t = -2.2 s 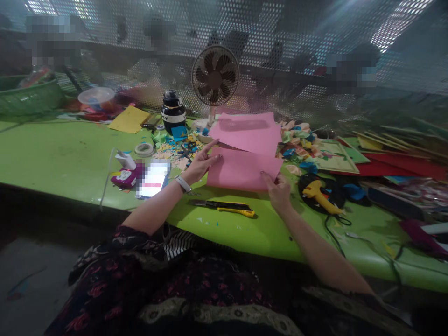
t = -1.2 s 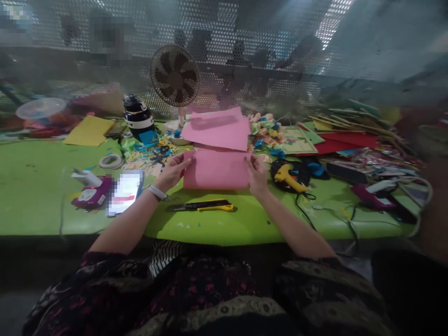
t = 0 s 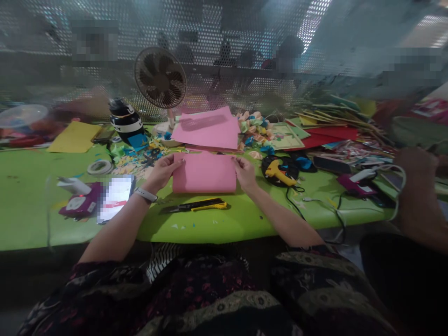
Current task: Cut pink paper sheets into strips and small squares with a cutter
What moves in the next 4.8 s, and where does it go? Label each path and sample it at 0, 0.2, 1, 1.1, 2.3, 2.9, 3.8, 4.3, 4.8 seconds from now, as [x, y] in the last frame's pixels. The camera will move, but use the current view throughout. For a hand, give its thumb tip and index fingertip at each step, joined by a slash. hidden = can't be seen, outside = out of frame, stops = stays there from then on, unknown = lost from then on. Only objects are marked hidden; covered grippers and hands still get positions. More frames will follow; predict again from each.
folded pink paper sheet: [204, 174] [200, 174] [189, 182] [189, 182] [187, 187] [189, 184] stops
yellow and black cutter: [197, 206] [197, 206] [197, 206] [197, 206] [197, 206] [197, 206] [227, 207] [245, 204] [245, 204]
left hand: [188, 162]/[183, 160] [184, 163]/[179, 159] [165, 176]/[166, 178] [165, 176]/[166, 179] [184, 173]/[178, 171] [190, 188]/[177, 178] [185, 198]/[187, 178] stops
right hand: [231, 155]/[234, 166] [221, 156]/[228, 166] [207, 167]/[208, 169] [206, 167]/[207, 168] [186, 177]/[193, 180] [191, 177]/[201, 176] [215, 183]/[213, 174] [222, 175]/[215, 169] [197, 226]/[190, 194]

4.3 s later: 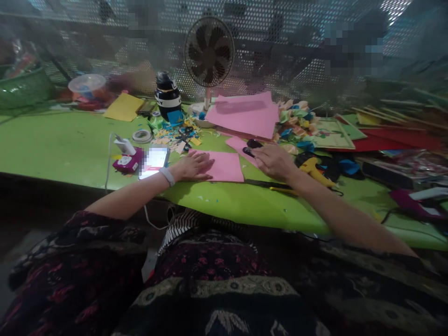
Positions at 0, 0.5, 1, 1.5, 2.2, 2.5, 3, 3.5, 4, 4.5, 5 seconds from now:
left hand: [210, 177]/[213, 160] [208, 177]/[213, 160] [200, 175]/[205, 158] [226, 173]/[226, 159] [190, 172]/[190, 157] [208, 175]/[200, 176] [211, 182]/[202, 179] [213, 182]/[202, 179] [225, 184]/[212, 181] [193, 179]/[176, 176] [201, 173]/[199, 164]
right hand: [250, 162]/[243, 155] [218, 204]/[215, 175] [227, 206]/[225, 177] [224, 204]/[225, 177] [225, 200]/[225, 176] [214, 177]/[222, 179] [220, 187]/[232, 180] [242, 188]/[250, 176] [227, 187]/[241, 182] [233, 188]/[244, 179] [233, 181]/[242, 175]

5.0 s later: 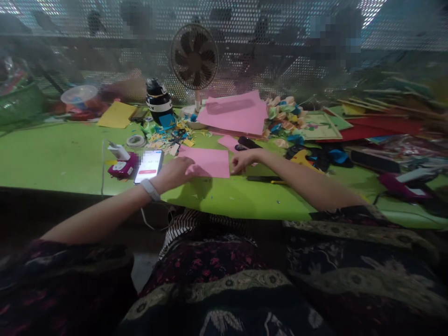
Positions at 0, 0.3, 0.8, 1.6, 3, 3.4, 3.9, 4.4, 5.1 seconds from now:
yellow and black cutter: [268, 179] [268, 179] [259, 172] [258, 172] [249, 169] [248, 169] [242, 168] [238, 169] [243, 170]
left hand: [195, 173]/[193, 165] [213, 190]/[213, 170] [214, 186]/[213, 168] [214, 184]/[212, 166] [214, 183]/[212, 166] [215, 184]/[212, 166] [215, 184]/[212, 166] [215, 184]/[212, 165] [212, 179]/[208, 164]
right hand: [227, 179]/[236, 172] [255, 170]/[253, 167] [257, 178]/[253, 173] [253, 176]/[248, 172] [243, 172]/[236, 167] [240, 173]/[234, 168] [236, 173]/[231, 169] [231, 174]/[227, 169] [240, 175]/[234, 170]

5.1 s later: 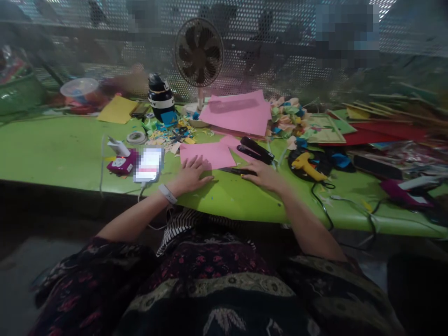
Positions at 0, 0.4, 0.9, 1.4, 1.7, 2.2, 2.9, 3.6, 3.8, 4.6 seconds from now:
folded pink paper sheet: [207, 156] [206, 155] [207, 156] [210, 158] [210, 159] [208, 159] [209, 158] [211, 159] [212, 161] [215, 171]
yellow and black cutter: [246, 172] [236, 168] [234, 170] [233, 172] [231, 172] [225, 173] [213, 175] [208, 177] [210, 187] [218, 138]
left hand: [213, 178]/[209, 163] [209, 179]/[205, 162] [208, 179]/[204, 161] [207, 176]/[206, 163] [194, 168]/[195, 158] [194, 168]/[197, 159] stops
right hand: [241, 176]/[235, 171] [232, 173]/[227, 168] [229, 174]/[224, 169] [229, 175]/[224, 171] [227, 176]/[221, 171] [223, 177]/[217, 173] [215, 179]/[210, 174] [208, 182]/[203, 178] [213, 189]/[206, 185] [218, 189]/[213, 168]

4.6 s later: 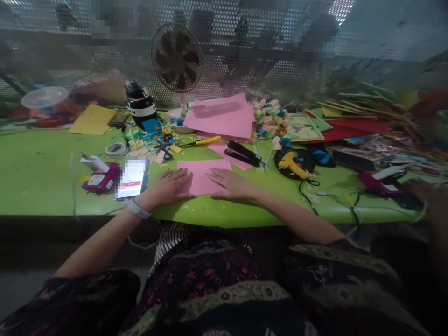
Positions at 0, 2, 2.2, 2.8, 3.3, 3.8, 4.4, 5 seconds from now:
folded pink paper sheet: [204, 177] [203, 179] [206, 176] [211, 173] [211, 170] [214, 170] stops
right hand: [209, 195]/[202, 175] [223, 191]/[220, 192] [224, 182]/[222, 183] [230, 167]/[233, 168] [233, 165]/[236, 165] [236, 162]/[241, 156] [240, 158]/[246, 150] [243, 156]/[246, 151]

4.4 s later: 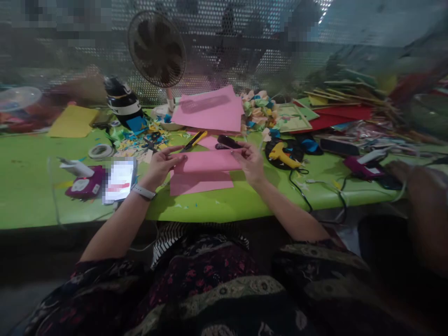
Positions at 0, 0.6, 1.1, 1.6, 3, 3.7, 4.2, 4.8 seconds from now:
folded pink paper sheet: [207, 163] [207, 163] [206, 163] [206, 164] [201, 170] [201, 170] [201, 170] [205, 172]
left hand: [188, 157]/[183, 148] [188, 158]/[183, 148] [189, 159]/[184, 149] [187, 159]/[185, 152] [180, 169]/[179, 170] [181, 169]/[178, 171] [180, 168]/[182, 161] [198, 164]/[192, 167]
right hand: [231, 152]/[236, 144] [233, 149]/[236, 145] [232, 150]/[236, 146] [230, 152]/[235, 147] [220, 167]/[218, 162] [220, 168]/[220, 162] [220, 167]/[218, 166] [205, 167]/[213, 169]

